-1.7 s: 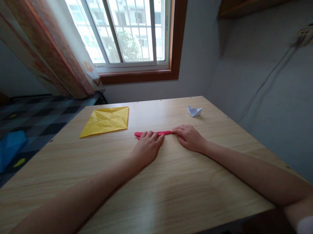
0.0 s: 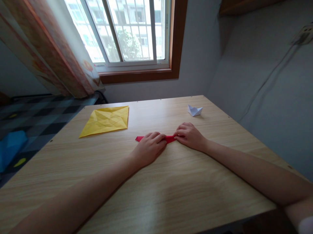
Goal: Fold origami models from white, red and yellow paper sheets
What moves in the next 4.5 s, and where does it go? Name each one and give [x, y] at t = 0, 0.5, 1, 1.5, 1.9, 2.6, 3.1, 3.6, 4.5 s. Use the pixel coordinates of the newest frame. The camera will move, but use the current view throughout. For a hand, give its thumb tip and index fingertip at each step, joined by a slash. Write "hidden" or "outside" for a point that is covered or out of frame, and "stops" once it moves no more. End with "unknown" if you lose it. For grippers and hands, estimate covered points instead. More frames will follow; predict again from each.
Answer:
red paper airplane: [156, 138] [156, 138] [156, 137] [162, 117] [176, 110] [182, 108] stops
yellow paper sheet: [107, 120] [107, 120] [107, 120] [107, 120] [107, 120] [107, 120] [107, 120] [105, 120] [129, 121]
left hand: [166, 146]/[167, 144] [165, 144]/[166, 137] [162, 142]/[162, 135] [160, 139]/[165, 128] [159, 139]/[163, 130] [159, 139]/[162, 131] [145, 134]/[145, 124] [127, 131]/[124, 124] [136, 138]/[141, 135]
right hand: [175, 137]/[175, 138] [175, 137]/[175, 139] [179, 132]/[180, 134] [184, 124]/[185, 126] [192, 119]/[192, 121] [193, 118]/[192, 118] [191, 118]/[190, 118] [180, 116]/[176, 121] [173, 132]/[170, 135]

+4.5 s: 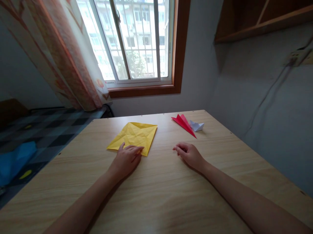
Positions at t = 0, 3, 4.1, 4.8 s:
yellow paper sheet: [134, 137] [156, 151] [159, 149] [161, 154]
left hand: [140, 153]/[144, 150] [132, 159]/[131, 158] [135, 152]/[135, 144] [145, 163]/[143, 153]
right hand: [176, 148]/[173, 151] [179, 152]/[172, 151] [179, 146]/[180, 144] [179, 147]/[182, 143]

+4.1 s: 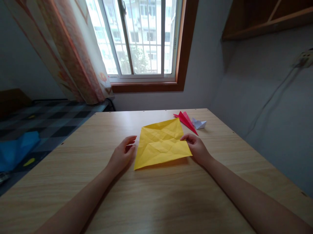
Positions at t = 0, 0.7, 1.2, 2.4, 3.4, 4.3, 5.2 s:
yellow paper sheet: [161, 143] [164, 148] [159, 145] [159, 134] [160, 143] [157, 150] [160, 148]
left hand: [137, 145]/[136, 138] [147, 157]/[145, 147] [144, 154]/[144, 146] [140, 144]/[140, 142] [140, 144]/[132, 135] [143, 148]/[136, 133] [142, 144]/[138, 135]
right hand: [181, 142]/[181, 140] [181, 142]/[184, 139] [178, 146]/[178, 140] [180, 142]/[182, 141] [179, 152]/[173, 138] [178, 148]/[178, 130] [178, 145]/[176, 140]

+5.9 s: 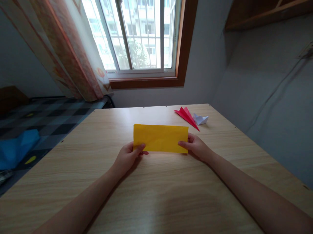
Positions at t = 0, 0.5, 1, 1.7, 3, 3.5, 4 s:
yellow paper sheet: [160, 138] [161, 136] [160, 129] [153, 146] [161, 152] [162, 139] [160, 141]
left hand: [146, 144]/[146, 148] [143, 141]/[141, 149] [150, 148]/[152, 146] [148, 147]/[149, 144] [153, 151]/[157, 150] [148, 151]/[156, 144] [154, 151]/[154, 148]
right hand: [179, 143]/[176, 137] [179, 142]/[178, 139] [178, 140]/[177, 136] [179, 139]/[174, 135] [173, 151]/[167, 149] [173, 147]/[173, 152] [170, 151]/[170, 156]

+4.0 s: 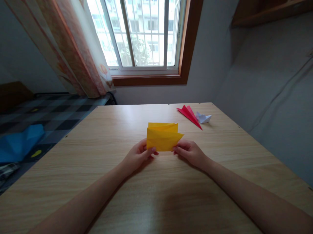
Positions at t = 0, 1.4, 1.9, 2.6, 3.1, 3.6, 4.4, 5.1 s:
yellow paper sheet: [163, 138] [164, 139] [167, 137] [165, 135] [163, 131] [165, 132] [168, 135] [167, 135]
left hand: [157, 148]/[156, 145] [160, 149]/[159, 151] [164, 149]/[163, 150] [163, 150]/[160, 146] [158, 144]/[158, 143] [157, 144]/[158, 146] [157, 145]/[153, 132] [159, 147]/[154, 131]
right hand: [173, 148]/[172, 153] [174, 143]/[180, 139] [167, 152]/[167, 150] [169, 150]/[172, 154] [173, 141]/[173, 151] [174, 142]/[171, 147] [175, 141]/[169, 141] [175, 142]/[171, 143]

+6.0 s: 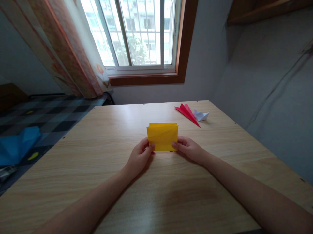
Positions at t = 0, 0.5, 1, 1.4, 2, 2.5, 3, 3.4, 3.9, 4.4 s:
yellow paper sheet: [163, 137] [162, 146] [161, 149] [162, 145] [162, 144] [163, 145] [165, 147] [164, 148] stops
right hand: [172, 144]/[166, 145] [179, 135]/[168, 139] [174, 140]/[172, 139] [176, 138]/[175, 134] [176, 139]/[173, 135] [179, 136]/[177, 132] [179, 141]/[174, 134] [179, 145]/[169, 138] [181, 149]/[166, 143] [175, 156]/[165, 147]

